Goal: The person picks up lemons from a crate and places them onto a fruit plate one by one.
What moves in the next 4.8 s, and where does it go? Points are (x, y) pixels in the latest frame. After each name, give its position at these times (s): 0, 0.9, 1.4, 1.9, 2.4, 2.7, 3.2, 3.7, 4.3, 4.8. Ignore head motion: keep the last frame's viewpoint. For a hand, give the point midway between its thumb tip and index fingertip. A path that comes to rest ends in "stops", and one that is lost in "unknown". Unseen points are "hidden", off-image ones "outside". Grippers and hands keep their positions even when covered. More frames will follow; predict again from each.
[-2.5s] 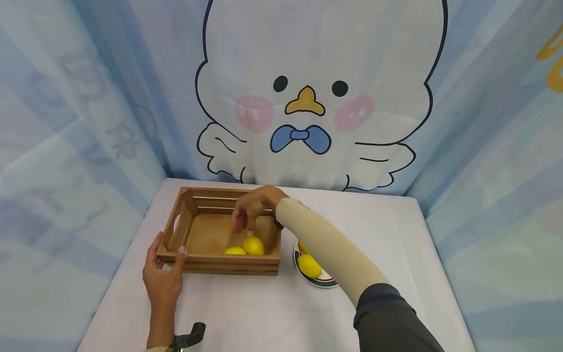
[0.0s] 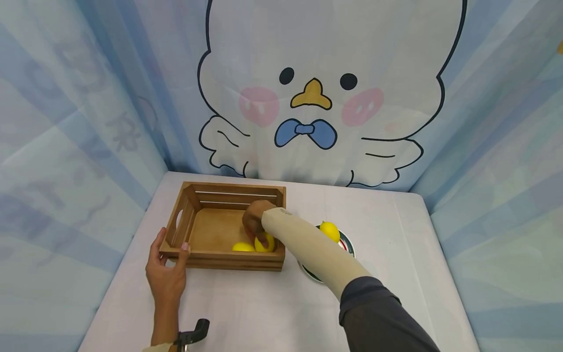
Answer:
yellow lemon: (265, 242) (250, 225) (247, 220) (248, 214) (254, 208) (262, 208) (276, 206) (294, 207) (314, 210) (324, 216)
right hand: (263, 242) (252, 225) (249, 222) (249, 216) (254, 211) (262, 209) (277, 207) (295, 208) (315, 212) (325, 216)

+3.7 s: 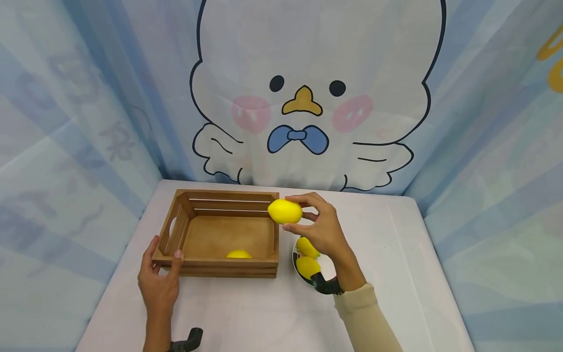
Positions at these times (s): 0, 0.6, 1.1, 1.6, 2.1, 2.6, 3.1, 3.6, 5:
yellow lemon: (285, 211) (305, 214) (315, 219) (324, 227) (330, 238) (338, 248) (336, 255) (334, 260) (331, 265)
right hand: (286, 212) (307, 215) (317, 220) (326, 227) (333, 237) (340, 246) (338, 254) (336, 259) (336, 262)

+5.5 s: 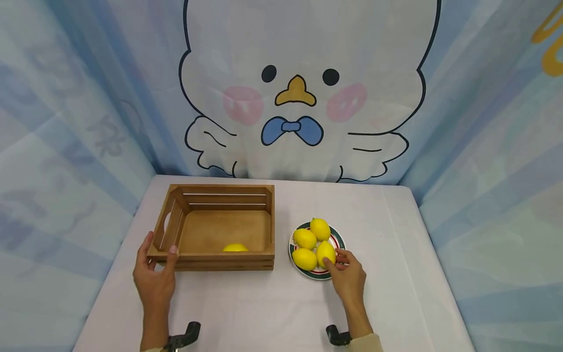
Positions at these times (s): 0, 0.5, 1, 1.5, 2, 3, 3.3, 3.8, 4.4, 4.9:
right hand: (332, 253) (332, 252) (335, 251) (339, 236) (327, 223) (275, 203) (263, 202) (250, 204) (236, 210) (231, 217)

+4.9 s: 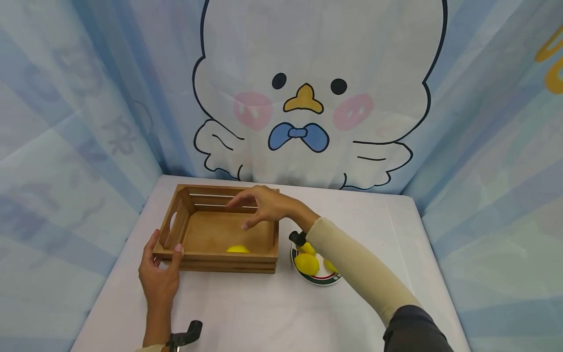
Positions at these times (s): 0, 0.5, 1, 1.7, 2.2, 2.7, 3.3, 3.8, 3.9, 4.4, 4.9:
yellow lemon: (238, 250) (238, 250) (238, 250) (238, 250) (238, 250) (237, 250) (237, 246) (231, 235) (230, 232) (227, 222) (229, 214)
right hand: (237, 218) (236, 225) (234, 232) (232, 236) (232, 245) (237, 251) (235, 248) (230, 236) (228, 234) (226, 223) (228, 215)

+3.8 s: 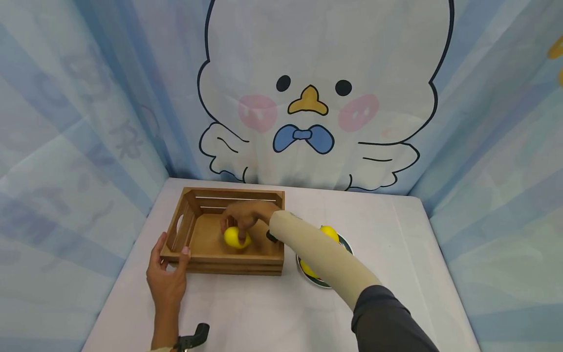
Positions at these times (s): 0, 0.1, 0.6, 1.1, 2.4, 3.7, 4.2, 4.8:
yellow lemon: (237, 238) (235, 234) (233, 225) (234, 217) (261, 208) (321, 209) (339, 219) (355, 236)
right hand: (235, 238) (234, 236) (232, 226) (234, 217) (261, 206) (322, 206) (341, 216) (356, 230)

